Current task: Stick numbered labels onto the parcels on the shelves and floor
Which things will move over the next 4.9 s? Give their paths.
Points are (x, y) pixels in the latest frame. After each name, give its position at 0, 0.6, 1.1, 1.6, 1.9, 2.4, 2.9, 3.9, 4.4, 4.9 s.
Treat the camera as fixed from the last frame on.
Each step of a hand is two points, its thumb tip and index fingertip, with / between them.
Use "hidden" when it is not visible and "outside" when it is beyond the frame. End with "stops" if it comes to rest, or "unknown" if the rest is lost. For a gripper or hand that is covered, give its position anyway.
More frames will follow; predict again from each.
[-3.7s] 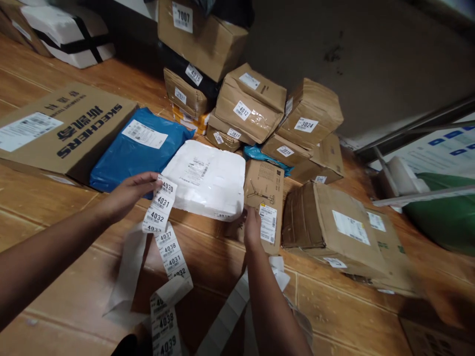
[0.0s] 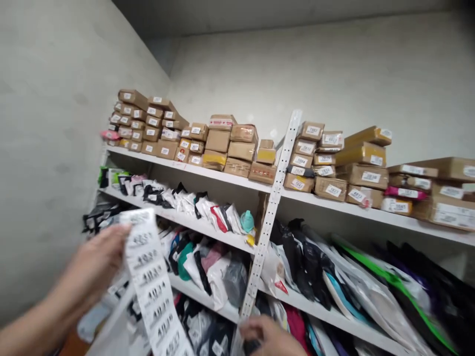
strip of numbered labels: (154, 289) (205, 220) (202, 195) (196, 186) (195, 182) (198, 181) (201, 177) (202, 178) (204, 175) (200, 174)
label 4030: (138, 219) (215, 199) (207, 176) (217, 158) stops
label 4031: (142, 239) (210, 207) (206, 182) (203, 172) (205, 164) (211, 155) (210, 147) (217, 141) stops
label 4032: (146, 257) (207, 216) (204, 189) (200, 178) (201, 170) (207, 161) (207, 154) (207, 150) (216, 136) (224, 122)
label 4033: (150, 274) (204, 223) (202, 195) (198, 183) (198, 176) (204, 168) (206, 161) (208, 157) (208, 150) (205, 153)
label 4034: (154, 292) (201, 230) (201, 200) (195, 189) (196, 181) (201, 174) (204, 169) (207, 164) (209, 157) (205, 160)
label 4035: (160, 311) (190, 228) (199, 205) (192, 193) (193, 186) (197, 181) (202, 175) (205, 171) (208, 164) (204, 167)
label 4036: (164, 328) hidden hidden hidden (190, 190) (194, 186) (198, 182) (202, 178) (206, 171) (201, 173)
label 4037: (171, 345) hidden hidden hidden hidden (191, 190) (194, 187) (198, 184) (203, 177) (198, 178)
left hand: (142, 221)/(142, 228) (210, 198)/(213, 199) (206, 175)/(208, 179) (200, 170)/(200, 177) (201, 163)/(204, 168) (207, 154)/(209, 155) (206, 151)/(206, 156) (207, 148)/(208, 154) (208, 152)/(207, 157) (205, 154)/(204, 159)
right hand: (239, 355)/(236, 318) (213, 199)/(217, 198) (209, 173)/(209, 174) (215, 156)/(218, 155) (200, 161)/(202, 161) (207, 153)/(211, 152) (209, 145)/(209, 146) (207, 148)/(210, 148) (217, 133)/(219, 133) (229, 124)/(228, 118)

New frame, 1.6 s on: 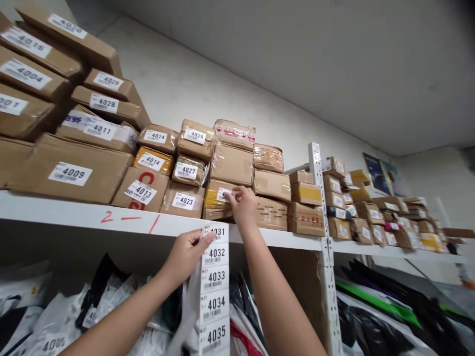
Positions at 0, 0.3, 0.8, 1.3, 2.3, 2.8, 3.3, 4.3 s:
strip of numbered labels: (215, 292) (207, 275) (204, 264) (211, 248) (215, 252) (227, 245) (216, 243) (252, 316)
label 4031: (215, 233) (216, 211) (223, 189) (220, 174) (231, 163) stops
label 4032: (215, 255) (213, 230) (222, 205) (220, 189) (223, 180) (237, 153) (235, 134) (239, 136)
label 4033: (215, 278) (210, 251) (215, 223) (218, 205) (224, 195) (229, 181) (222, 187) (261, 237)
label 4034: (215, 306) (207, 274) (209, 242) (215, 224) (221, 212) (233, 196) (222, 204) (261, 256)
label 4035: (215, 336) (204, 299) (203, 265) (212, 245) (218, 232) (232, 213) (220, 222) (258, 278)
label 4036: hidden (201, 325) (199, 288) (208, 269) (215, 253) (230, 233) (217, 240) (254, 302)
label 4037: hidden hidden (194, 314) (203, 297) (211, 276) (226, 253) (213, 259) (250, 328)
label 4038: hidden hidden hidden hidden (207, 300) (221, 269) (208, 279) outside
left hand: (217, 232)/(208, 250) (216, 212)/(217, 223) (227, 189)/(224, 190) (226, 182)/(217, 192) (222, 175)/(220, 188) (231, 185)/(221, 195) (220, 190)/(213, 200) (260, 234)/(255, 253)
right hand: (226, 191)/(231, 189) (211, 208)/(211, 205) (225, 186)/(229, 185) (225, 169)/(226, 171) (226, 176)/(230, 177) (241, 148)/(243, 150) (244, 139)/(244, 130) (266, 238)/(268, 241)

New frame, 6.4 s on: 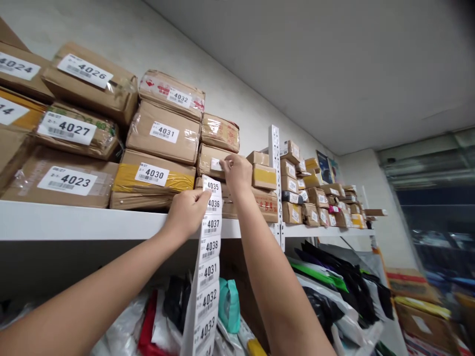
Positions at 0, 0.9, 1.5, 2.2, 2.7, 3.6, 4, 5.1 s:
strip of numbered labels: (209, 267) (217, 251) (223, 231) (240, 281) (262, 308) (271, 301) (273, 289) (277, 270)
label 4035: (212, 186) (219, 165) (225, 131) stops
label 4036: (213, 205) (221, 181) (224, 167) (246, 210) (270, 246) (264, 208) stops
label 4037: (212, 224) (219, 200) (224, 186) (246, 232) (272, 269) (267, 238) (270, 221) (270, 181)
label 4038: (211, 247) (219, 220) (224, 206) (243, 255) (267, 287) (266, 259) (269, 238) (267, 206)
left hand: (211, 189)/(199, 208) (220, 165)/(217, 177) (222, 167)/(210, 187) (248, 205)/(245, 212) (271, 246)/(270, 249) (261, 237)/(253, 255) (270, 216)/(266, 225) (273, 202)/(268, 206)
right hand: (222, 160)/(224, 159) (226, 157)/(228, 158) (228, 127)/(233, 124) (250, 208)/(253, 206) (273, 246)/(275, 241) (267, 209)/(271, 209) (273, 219)/(273, 215) (272, 202)/(270, 197)

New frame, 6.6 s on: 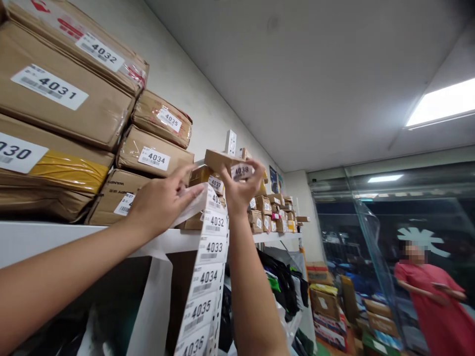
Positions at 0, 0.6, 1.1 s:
small flat cardboard box: (229, 165) (235, 269) (236, 289)
left hand: (206, 189)/(199, 177) (213, 264)/(240, 259) (216, 275)/(243, 280)
right hand: (225, 166)/(245, 159) (212, 325)/outside outside/(243, 354)

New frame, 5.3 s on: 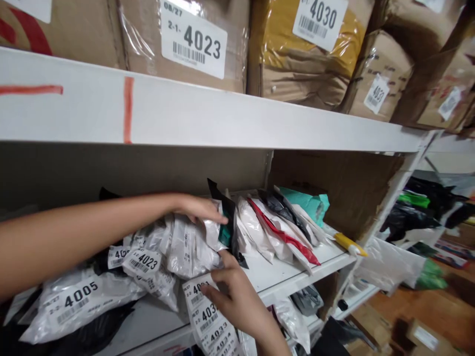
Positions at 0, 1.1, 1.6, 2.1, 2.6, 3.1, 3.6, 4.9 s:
strip of numbered labels: (209, 318) (198, 329) (182, 334) (198, 318) (200, 315) (197, 313) (187, 316) (216, 308)
white mailer numbered 4023: (148, 265) (148, 265) (148, 265) (148, 265) (148, 265) (148, 265) (146, 266) (138, 238)
white mailer with printed waybill: (187, 247) (189, 258) (182, 267) (189, 266) (189, 271) (188, 272) (185, 267) (172, 227)
small crinkled white mailer: (212, 229) (200, 235) (204, 231) stops
left hand: (225, 229)/(216, 231) (169, 252)/(173, 258) (178, 257)/(180, 257) (181, 282)/(202, 267) (178, 264)/(187, 247) (178, 266)/(183, 253) (170, 271)/(186, 257) (195, 253)/(194, 265)
right hand: (205, 288)/(216, 301) (198, 315)/(193, 315) (185, 331)/(179, 324) (201, 313)/(205, 294) (207, 315)/(210, 301) (197, 309)/(196, 298) (194, 284)/(182, 290) (229, 250)/(222, 247)

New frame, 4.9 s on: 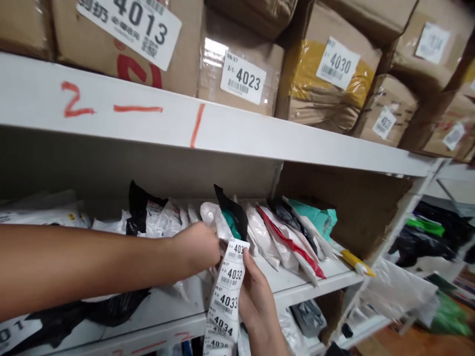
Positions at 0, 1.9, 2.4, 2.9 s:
strip of numbered labels: (227, 299) (229, 292) (210, 310) (204, 323)
white mailer with printed waybill: (190, 222) hidden (187, 221) (178, 220)
small crinkled white mailer: (214, 220) hidden (218, 239) (211, 244)
right hand: (242, 248)/(234, 245) (239, 255)/(222, 253) (205, 254)/(204, 267) (202, 275)/(203, 301)

